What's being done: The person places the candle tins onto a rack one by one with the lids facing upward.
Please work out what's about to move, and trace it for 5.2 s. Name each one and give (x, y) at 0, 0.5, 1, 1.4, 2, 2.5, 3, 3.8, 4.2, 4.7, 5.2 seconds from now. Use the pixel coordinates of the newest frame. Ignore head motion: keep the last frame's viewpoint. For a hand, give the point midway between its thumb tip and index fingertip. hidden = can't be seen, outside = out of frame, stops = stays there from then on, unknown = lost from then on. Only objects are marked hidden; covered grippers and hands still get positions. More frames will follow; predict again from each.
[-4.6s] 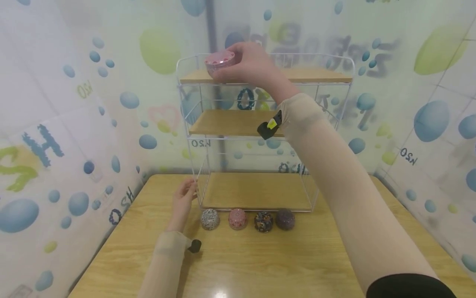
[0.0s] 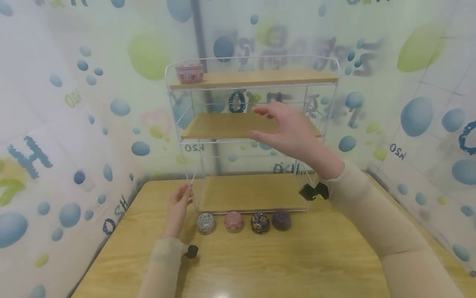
right hand: (247, 123) (256, 152) (262, 175) (268, 189) (274, 209) (275, 215) (274, 217) (276, 221) stops

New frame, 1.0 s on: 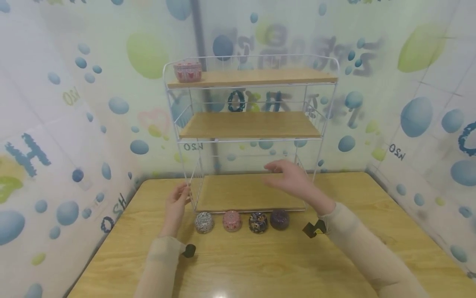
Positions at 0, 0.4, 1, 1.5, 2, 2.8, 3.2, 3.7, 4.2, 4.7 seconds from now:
right hand: (260, 174) (267, 189) (272, 208) (273, 215) (272, 216) (274, 221) (275, 221) (275, 221) (275, 220) (276, 217)

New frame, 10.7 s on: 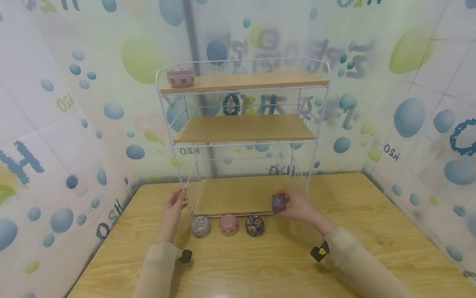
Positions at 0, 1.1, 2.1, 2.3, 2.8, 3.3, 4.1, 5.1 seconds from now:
purple candle tin: (280, 203) (279, 202) (280, 202) (280, 203) (280, 202) (279, 199) (279, 192) (274, 185)
right hand: (273, 205) (273, 204) (275, 203) (275, 203) (276, 204) (275, 201) (275, 194) (269, 186)

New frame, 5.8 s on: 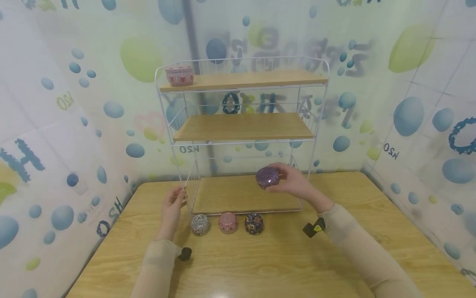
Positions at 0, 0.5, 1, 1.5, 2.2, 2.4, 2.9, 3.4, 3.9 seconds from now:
purple candle tin: (268, 178) (265, 174) (261, 170) (257, 166) (251, 160) (249, 158) (248, 153) (247, 145) (243, 136)
right hand: (262, 179) (260, 176) (256, 171) (252, 166) (247, 160) (244, 158) (243, 154) (242, 145) (237, 137)

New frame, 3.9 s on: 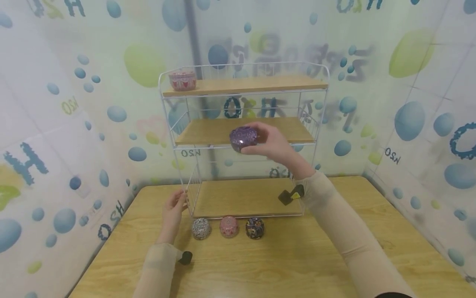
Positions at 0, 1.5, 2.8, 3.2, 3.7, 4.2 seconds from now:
purple candle tin: (244, 140) (228, 96) (220, 80) (221, 77) (218, 75) (216, 74)
right hand: (238, 140) (222, 97) (214, 80) (215, 77) (211, 76) (208, 74)

